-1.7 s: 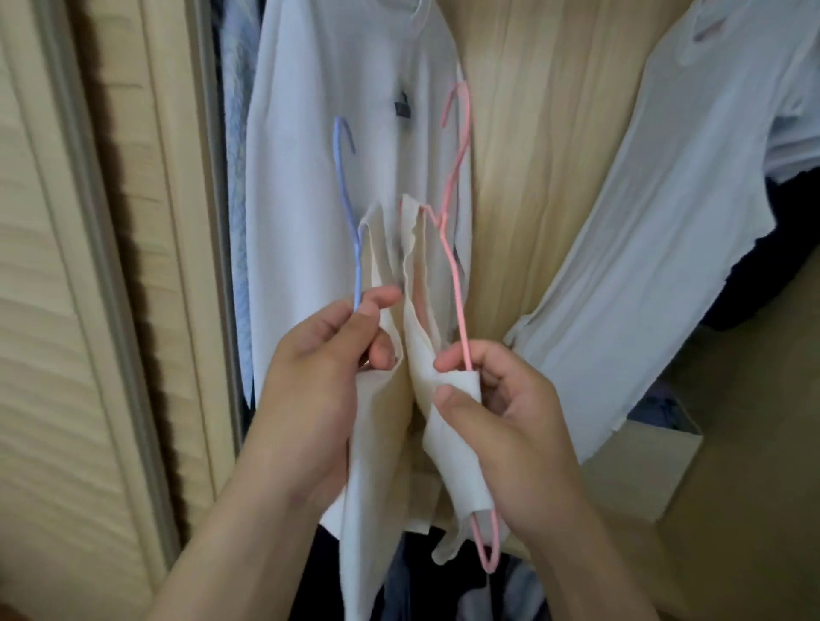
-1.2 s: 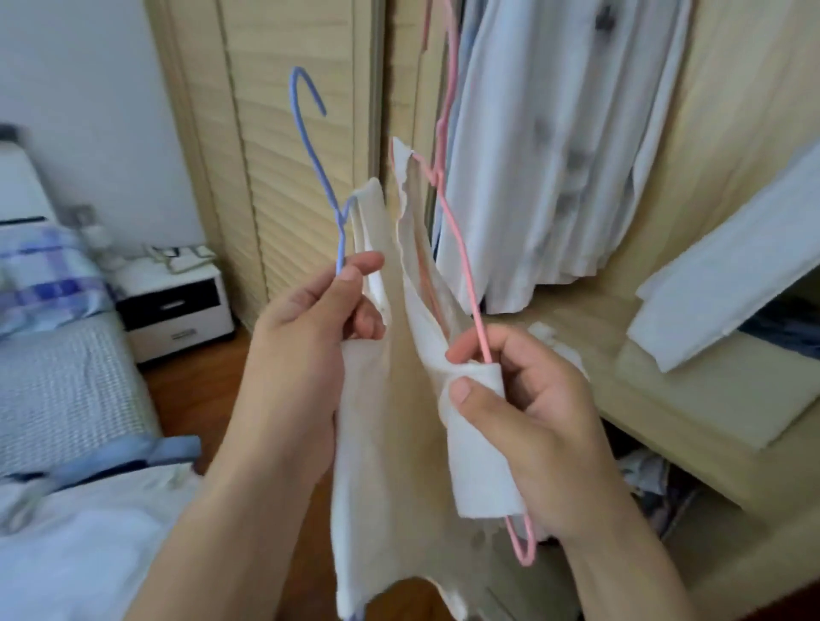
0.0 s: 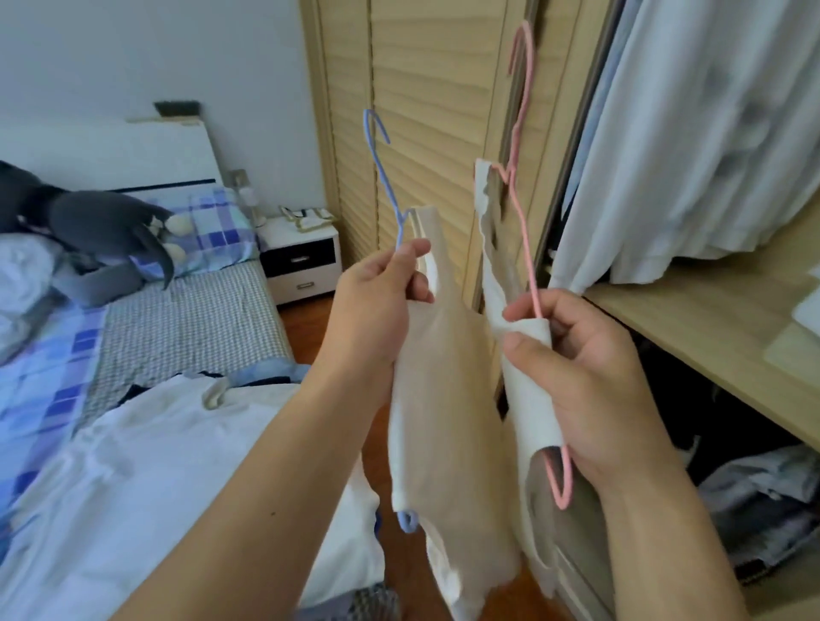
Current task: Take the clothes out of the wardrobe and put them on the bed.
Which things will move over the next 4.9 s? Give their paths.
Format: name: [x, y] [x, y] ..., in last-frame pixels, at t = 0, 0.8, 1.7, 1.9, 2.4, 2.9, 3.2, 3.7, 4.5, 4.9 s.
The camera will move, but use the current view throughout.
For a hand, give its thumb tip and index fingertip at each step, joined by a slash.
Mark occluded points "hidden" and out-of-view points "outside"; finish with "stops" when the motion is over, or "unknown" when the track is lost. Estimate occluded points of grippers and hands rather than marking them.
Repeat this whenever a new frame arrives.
small white tank top on pink hanger: [528, 410] [170, 413] stops
long white sleeveless shirt on pink hanger: outside outside outside outside outside outside outside outside [653, 61] [668, 65]
white printed sweatshirt on blue hanger: [705, 128] [705, 128] [705, 128] [705, 128] [705, 128] [705, 128] [705, 128] [705, 128] [705, 128] outside
left hand: [405, 245]/[432, 246] outside [510, 369]/[531, 385] [751, 221]/[774, 241] outside outside outside outside outside outside
right hand: [507, 339]/[507, 319] outside [630, 425]/[613, 412] outside outside outside outside outside outside outside

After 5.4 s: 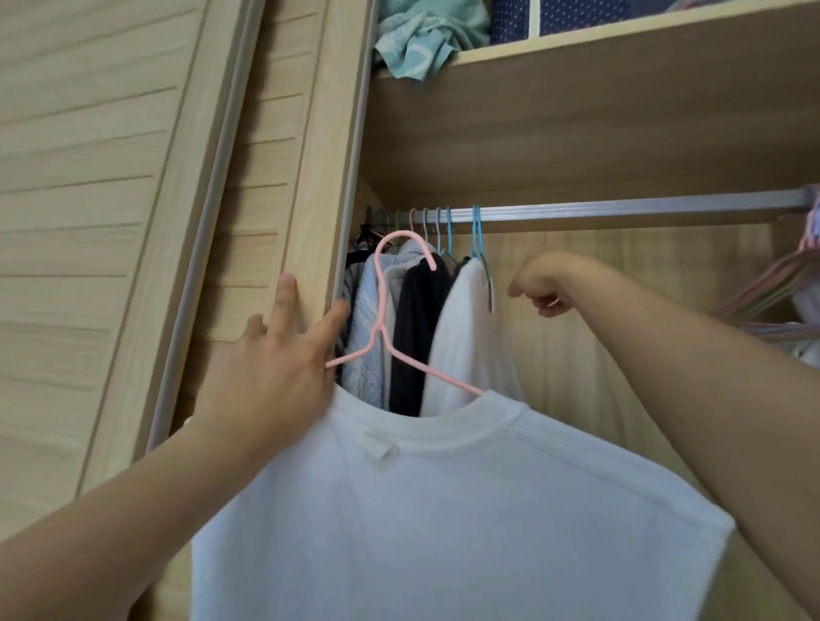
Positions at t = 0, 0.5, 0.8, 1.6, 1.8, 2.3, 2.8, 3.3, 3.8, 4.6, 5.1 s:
long white sleeveless shirt on pink hanger: [436, 538] [430, 541] [441, 537] outside outside hidden hidden hidden hidden hidden hidden
white printed sweatshirt on blue hanger: [468, 346] [470, 355] [554, 352] [627, 477] [720, 523] hidden hidden hidden hidden hidden hidden
left hand: [321, 364]/[338, 299] [322, 363]/[335, 302] [321, 358]/[340, 294] [309, 378]/[340, 319] [273, 461]/[287, 436] unknown
right hand: [513, 284]/[515, 288] [466, 264]/[462, 271] [560, 281]/[559, 294] [637, 374]/[623, 360] [732, 356]/[716, 331] unknown

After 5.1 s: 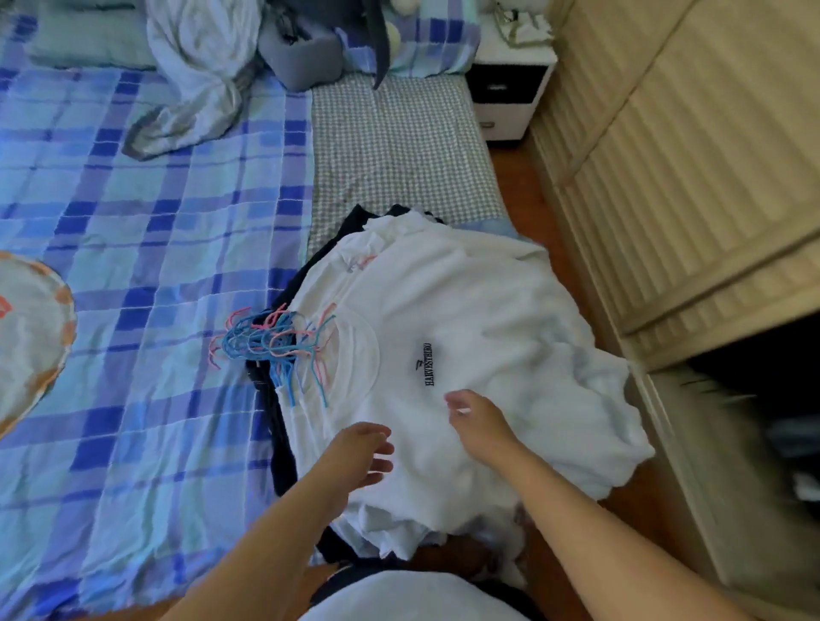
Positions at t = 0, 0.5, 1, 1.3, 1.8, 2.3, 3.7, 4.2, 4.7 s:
left hand: [382, 436]/[391, 436] outside unknown
right hand: [455, 413]/[444, 401] outside unknown

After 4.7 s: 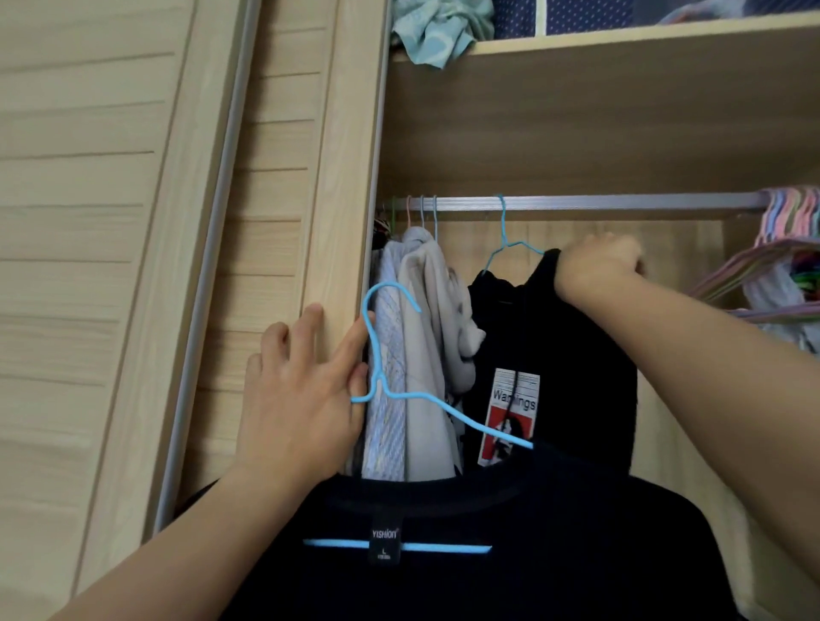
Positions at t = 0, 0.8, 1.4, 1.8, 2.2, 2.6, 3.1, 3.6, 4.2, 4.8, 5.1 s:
black RECTANGLE sweatshirt on blue hanger: [474, 563] [466, 549] outside outside hidden hidden hidden hidden hidden hidden hidden
black hoodie with red and white print on blue hanger: [557, 378] [522, 362] [710, 572] outside hidden hidden hidden hidden hidden hidden hidden
left hand: [355, 367]/[357, 320] [351, 363]/[354, 313] [336, 401]/[362, 327] outside unknown
right hand: [590, 282]/[589, 283] [520, 237]/[522, 237] [675, 424]/[671, 396] outside unknown

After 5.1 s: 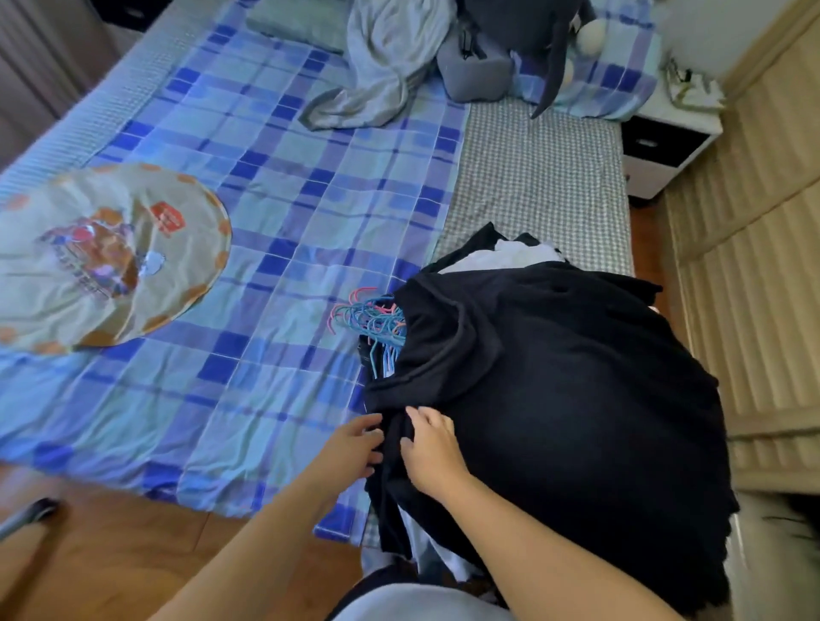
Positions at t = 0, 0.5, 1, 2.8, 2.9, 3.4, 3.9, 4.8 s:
black hoodie with red and white print on blue hanger: [564, 410] [587, 421] [587, 421] hidden hidden hidden hidden hidden
left hand: [379, 437]/[383, 423] [595, 447]/[607, 448] unknown
right hand: [407, 437]/[413, 407] [733, 484]/[718, 468] unknown

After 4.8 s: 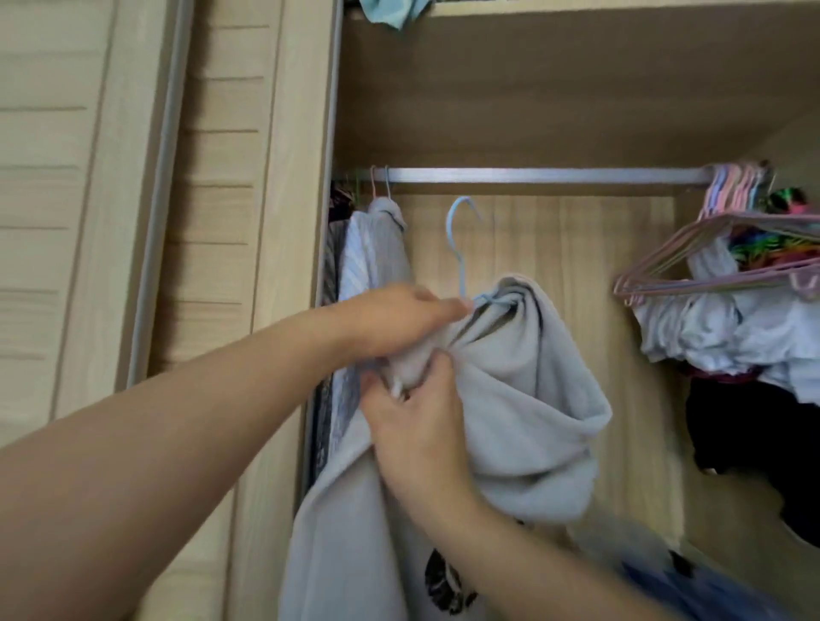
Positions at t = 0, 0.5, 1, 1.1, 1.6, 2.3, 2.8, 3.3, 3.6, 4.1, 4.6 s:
grey hoodie with black logo on pale blue hanger: [448, 474] [417, 456] [408, 439] [408, 435] [417, 435] [409, 425] [432, 482] outside outside hidden hidden
light blue plaid shirt on pale blue hanger: [372, 262] [372, 262] [371, 288] [409, 275] [484, 274] [463, 264] [547, 318] [728, 486] outside hidden hidden
left hand: [464, 321]/[449, 325] [345, 279]/[323, 209] [321, 295]/[289, 219] [321, 295]/[289, 219] [322, 298]/[291, 221] [322, 300]/[289, 218] [319, 299]/[285, 227] [279, 403]/[273, 385] [135, 587]/[55, 592] unknown
right hand: [363, 372]/[396, 365] [518, 211]/[504, 226] [360, 198]/[368, 225] [408, 205]/[417, 223] [493, 236]/[497, 241] [469, 198]/[465, 201] [531, 281]/[538, 282] [643, 309]/[650, 315] [802, 431]/[755, 430] unknown

